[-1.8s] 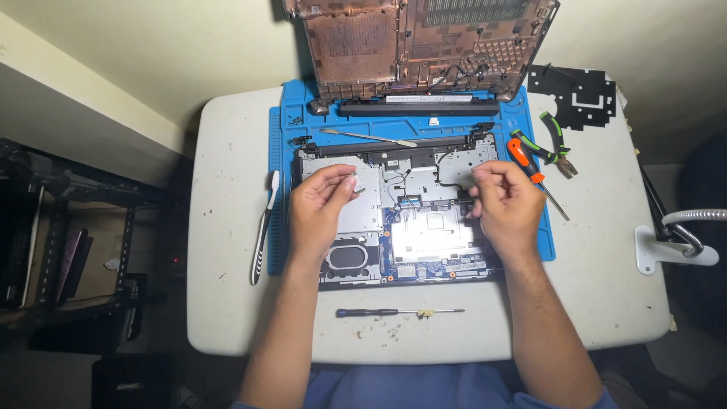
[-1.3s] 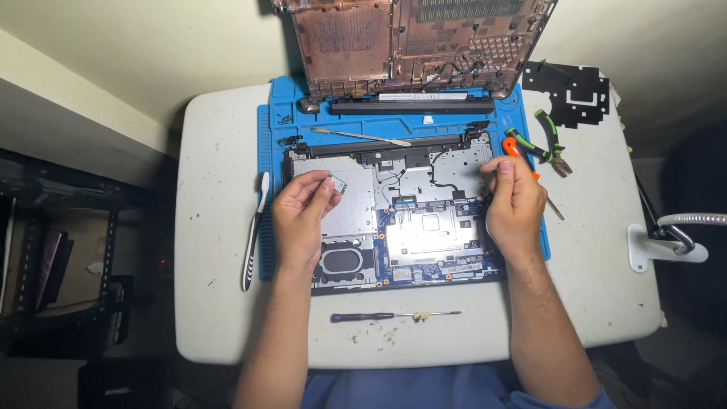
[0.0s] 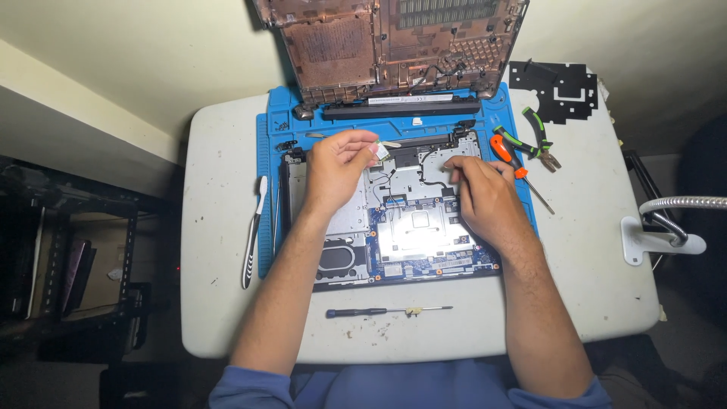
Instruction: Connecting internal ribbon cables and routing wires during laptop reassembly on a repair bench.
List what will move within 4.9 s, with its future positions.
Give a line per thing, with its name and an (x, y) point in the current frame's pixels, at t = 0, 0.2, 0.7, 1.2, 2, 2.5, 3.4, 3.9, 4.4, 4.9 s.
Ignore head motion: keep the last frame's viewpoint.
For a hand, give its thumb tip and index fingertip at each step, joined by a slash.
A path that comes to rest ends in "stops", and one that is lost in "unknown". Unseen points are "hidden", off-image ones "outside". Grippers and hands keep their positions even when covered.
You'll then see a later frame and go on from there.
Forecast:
small wireless card: (381, 152) (373, 152) (363, 160) (366, 162) (369, 164) (370, 168) (407, 188) (420, 187) (423, 188) (426, 191)
left hand: (374, 150)/(376, 137) (365, 152)/(367, 139) (356, 159)/(356, 147) (361, 161)/(361, 150) (362, 163)/(363, 152) (364, 167)/(365, 156) (397, 185)/(405, 173) (419, 188)/(422, 179) stops
right hand: (462, 180)/(446, 169) (436, 189)/(438, 175) (405, 205)/(408, 204) (419, 191)/(421, 191) (413, 193)/(411, 193) (418, 192)/(421, 176) (418, 181)/(422, 170) (426, 182)/(429, 167) (425, 182)/(426, 166) (441, 176)/(445, 161)

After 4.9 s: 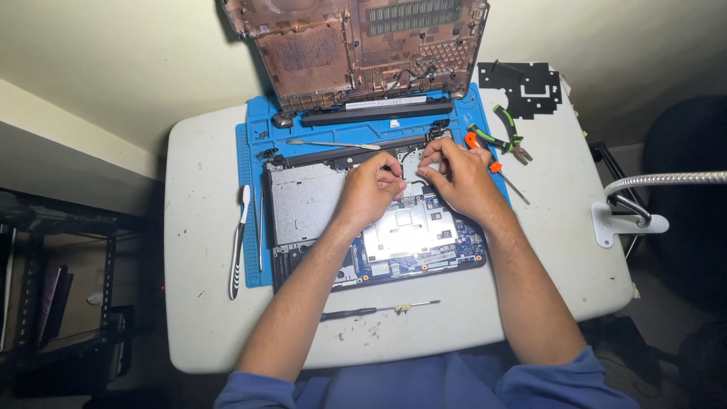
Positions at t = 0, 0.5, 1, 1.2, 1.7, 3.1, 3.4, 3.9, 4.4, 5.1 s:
blue-handled precision screwdriver: (377, 309) (377, 309) (377, 309) (377, 309) (377, 309) (377, 309) (377, 309) (377, 309) (382, 309) (370, 283)
left hand: (403, 188)/(402, 176) (401, 186)/(400, 173) (402, 187)/(403, 173) (401, 187)/(406, 174) (394, 192)/(395, 176) (394, 185)/(396, 183) (378, 168)/(380, 165) (349, 194)/(351, 187) (376, 325)/(373, 309) (357, 291)/(362, 281)
right hand: (422, 173)/(426, 158) (425, 185)/(424, 173) (421, 201)/(418, 178) (420, 201)/(416, 178) (415, 201)/(415, 180) (411, 200)/(414, 186) (408, 200)/(410, 184) (410, 201)/(409, 183) (408, 204)/(409, 189) (407, 202)/(411, 190)

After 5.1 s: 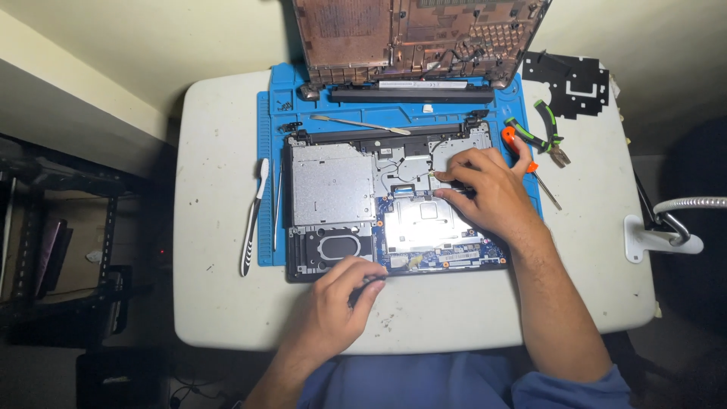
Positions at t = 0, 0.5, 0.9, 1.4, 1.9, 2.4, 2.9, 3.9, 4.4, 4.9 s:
blue-handled precision screwdriver: (389, 275) (378, 248) (387, 254) (396, 260) (397, 260) (396, 261) (403, 264) (392, 276) (379, 274) (365, 263)
left hand: (378, 283)/(383, 274) (364, 267)/(370, 256) (367, 272)/(380, 266) (390, 282)/(390, 268) (396, 281)/(393, 265) (394, 280)/(390, 265) (390, 278)/(400, 270) (371, 286)/(381, 279) (359, 288)/(366, 273) (347, 271)/(342, 268)
right hand: (436, 195)/(441, 182) (433, 204)/(438, 180) (409, 250)/(419, 239) (410, 249)/(424, 251) (420, 244)/(420, 244) (430, 252)/(436, 249) (468, 244)/(454, 244) (467, 232)/(460, 233) (450, 239)/(442, 240) (447, 239)/(438, 237)

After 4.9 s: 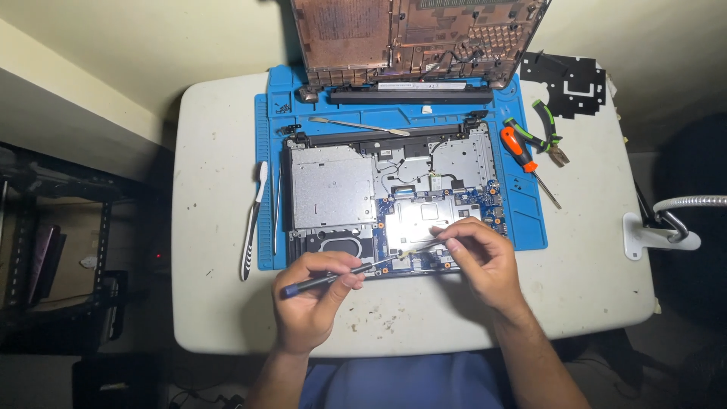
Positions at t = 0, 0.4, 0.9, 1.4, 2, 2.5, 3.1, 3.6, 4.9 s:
blue-handled precision screwdriver: (369, 267) (364, 235) (395, 157) (417, 144) (419, 144) (423, 148) (418, 149) (396, 182) (395, 142)
left hand: (352, 276)/(346, 273) (343, 244)/(337, 241) (389, 148)/(382, 153) (426, 131)/(418, 136) (431, 133)/(421, 134) (437, 140)/(428, 141) (429, 141)/(422, 143) (375, 171)/(373, 175) (389, 124)/(385, 129)
right hand: (450, 241)/(441, 239) (468, 214)/(455, 197) (434, 217)/(437, 191) (435, 220)/(438, 192) (432, 220)/(437, 193) (433, 220)/(437, 193) (433, 220)/(438, 190) (456, 200)/(464, 190) (439, 208)/(441, 185)

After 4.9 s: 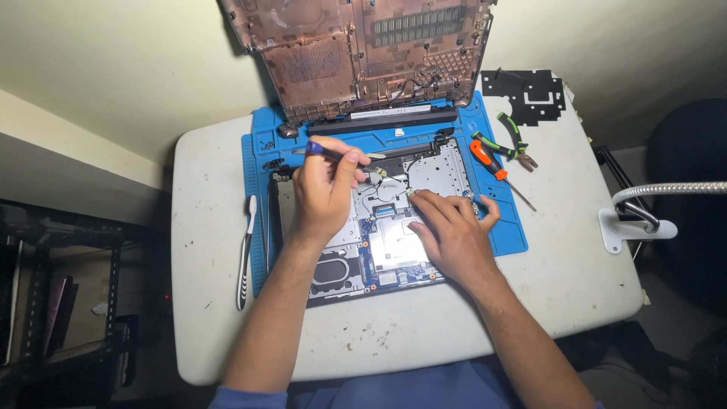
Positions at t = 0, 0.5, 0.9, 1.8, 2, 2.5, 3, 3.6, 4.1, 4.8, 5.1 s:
blue-handled precision screwdriver: (358, 166) (382, 159) (382, 160) (386, 161) (394, 158) (404, 175) (410, 185) stops
left hand: (350, 151)/(348, 156) (384, 140)/(383, 146) (386, 143)/(385, 149) (394, 145)/(389, 151) (406, 144)/(398, 149) (399, 154)/(402, 142) (421, 143)/(414, 154) (426, 142)/(417, 154) (426, 143)/(413, 146) (422, 140)/(415, 149) (424, 146)/(417, 147)

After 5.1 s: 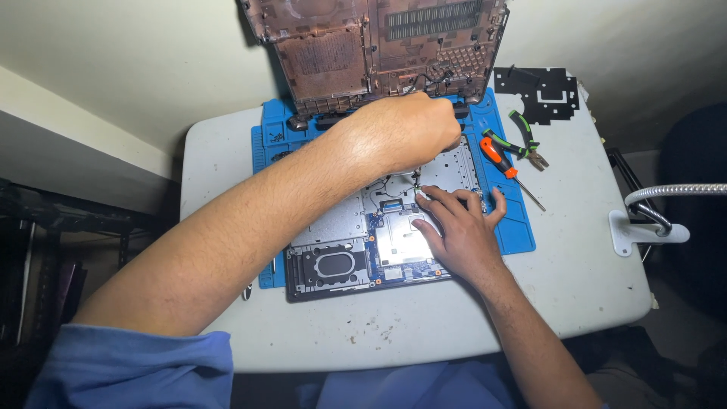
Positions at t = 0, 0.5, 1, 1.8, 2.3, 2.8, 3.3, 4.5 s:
blue-handled precision screwdriver: (417, 176) (416, 179) (418, 177) (418, 179) (415, 179) (399, 243) (383, 306) (383, 308)
left hand: (436, 141)/(429, 141) (439, 138)/(428, 143) (439, 130)/(435, 140) (440, 135)/(433, 145) (451, 133)/(443, 143) (358, 261)/(357, 261) (371, 316)/(371, 303) (402, 193)/(404, 191)
right hand: (419, 221)/(422, 207) (420, 221)/(421, 206) (421, 221)/(422, 206) (420, 221)/(423, 206) (419, 221)/(421, 204) (445, 204)/(440, 190) (424, 181)/(425, 180) (425, 181)/(425, 181)

